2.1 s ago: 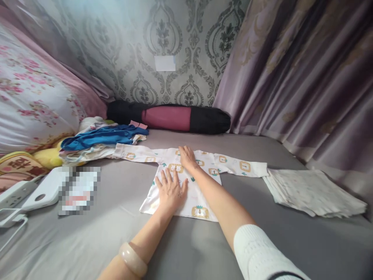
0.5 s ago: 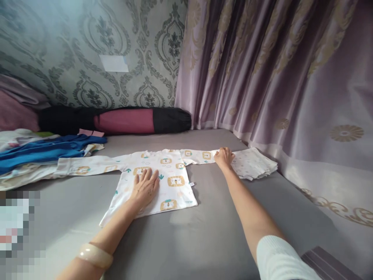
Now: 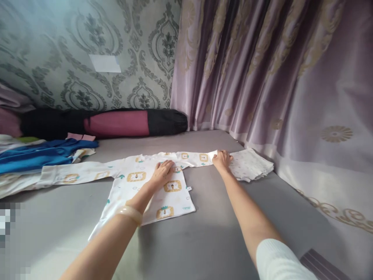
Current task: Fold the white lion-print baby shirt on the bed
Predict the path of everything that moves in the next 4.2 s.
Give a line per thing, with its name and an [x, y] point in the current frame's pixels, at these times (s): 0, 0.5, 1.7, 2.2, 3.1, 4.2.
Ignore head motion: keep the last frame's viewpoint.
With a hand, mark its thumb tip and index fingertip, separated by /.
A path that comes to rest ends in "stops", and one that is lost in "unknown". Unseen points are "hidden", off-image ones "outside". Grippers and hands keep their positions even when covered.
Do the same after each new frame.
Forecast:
left hand: [172, 168]/[175, 164] [179, 165]/[179, 159] [182, 166]/[179, 156] [184, 168]/[179, 154] [137, 162]/[138, 161] [142, 170]/[143, 162]
right hand: [216, 155]/[217, 154] [208, 154]/[206, 153] [203, 133]/[203, 133] [197, 132]/[196, 133] [171, 139]/[173, 140] [178, 142]/[178, 141]

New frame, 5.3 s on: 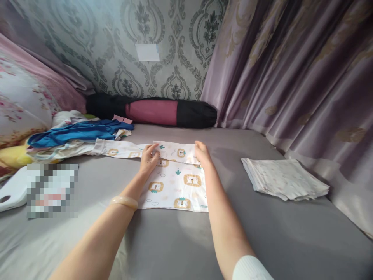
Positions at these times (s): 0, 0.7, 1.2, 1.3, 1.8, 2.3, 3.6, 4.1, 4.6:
left hand: [158, 152]/[159, 145] [157, 154]/[159, 147] [158, 154]/[160, 148] [158, 154]/[160, 149] [158, 154]/[162, 148] [163, 155]/[166, 149] [167, 155]/[165, 150] [168, 155]/[167, 149] [171, 158]/[169, 150]

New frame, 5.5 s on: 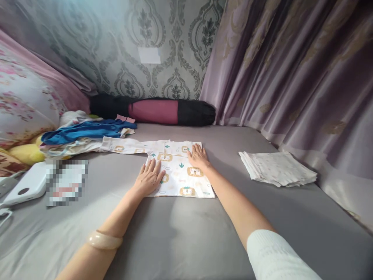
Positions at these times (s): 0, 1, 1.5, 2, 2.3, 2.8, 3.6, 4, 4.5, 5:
left hand: [163, 173]/[160, 162] [167, 178]/[164, 167] [169, 185]/[165, 167] [153, 169]/[158, 166] [152, 168]/[157, 166] [161, 173]/[165, 167] [164, 174]/[167, 167] [141, 156]/[144, 157] unknown
right hand: [188, 151]/[193, 146] [188, 172]/[189, 161] [178, 189]/[174, 175] [162, 210]/[149, 198] [163, 179]/[154, 177] [160, 153]/[163, 147] [158, 148]/[161, 143] [152, 147]/[152, 144] stops

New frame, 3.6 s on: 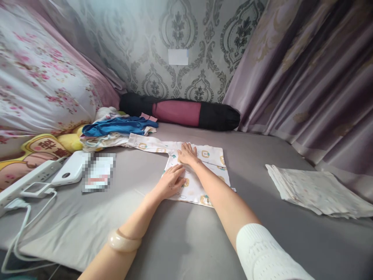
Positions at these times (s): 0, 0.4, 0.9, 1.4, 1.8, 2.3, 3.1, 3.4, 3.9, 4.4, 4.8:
left hand: [185, 179]/[187, 171] [163, 156]/[165, 158] unknown
right hand: [178, 150]/[181, 144] [173, 148]/[173, 145] [173, 148]/[173, 144] [173, 149]/[174, 144] [171, 150]/[174, 144] [163, 151]/[174, 143] [199, 149]/[196, 150] [199, 149]/[195, 152] [196, 152]/[196, 155] [208, 153]/[209, 148] [214, 152]/[215, 147]

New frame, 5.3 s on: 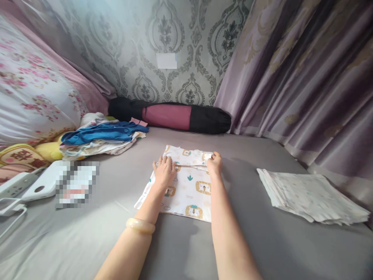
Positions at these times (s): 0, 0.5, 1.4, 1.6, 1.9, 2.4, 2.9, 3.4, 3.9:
left hand: [173, 163]/[173, 161] [191, 162]/[193, 157] [175, 154]/[175, 149] [171, 153]/[170, 149] [161, 155]/[159, 159] [155, 165]/[157, 165] [180, 155]/[181, 151] [189, 158]/[189, 152] [177, 154]/[175, 149]
right hand: [210, 160]/[213, 151] [198, 159]/[195, 153] [193, 161]/[194, 155] [193, 161]/[194, 155] [193, 161]/[194, 155] [193, 161]/[194, 155] [194, 160]/[193, 154] [193, 160]/[193, 154] [196, 159]/[200, 153]

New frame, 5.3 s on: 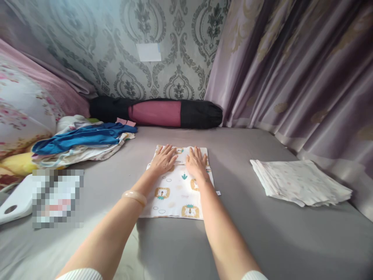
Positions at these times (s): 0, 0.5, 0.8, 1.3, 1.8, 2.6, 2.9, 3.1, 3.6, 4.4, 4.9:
left hand: [176, 157]/[175, 149] [177, 159]/[178, 150] [178, 159]/[179, 151] [177, 160]/[181, 153] [175, 167]/[176, 158] [175, 191]/[176, 176] [178, 206]/[178, 185] [178, 211]/[179, 188] [178, 218]/[184, 207] [180, 218]/[180, 219] [179, 216]/[179, 219]
right hand: [188, 155]/[191, 148] [186, 157]/[189, 150] [185, 157]/[186, 150] [180, 160]/[180, 152] [179, 166]/[179, 157] [179, 189]/[178, 175] [180, 203]/[178, 185] [182, 207]/[179, 188] [183, 210]/[179, 191] [192, 220]/[184, 218] [193, 219]/[188, 223]

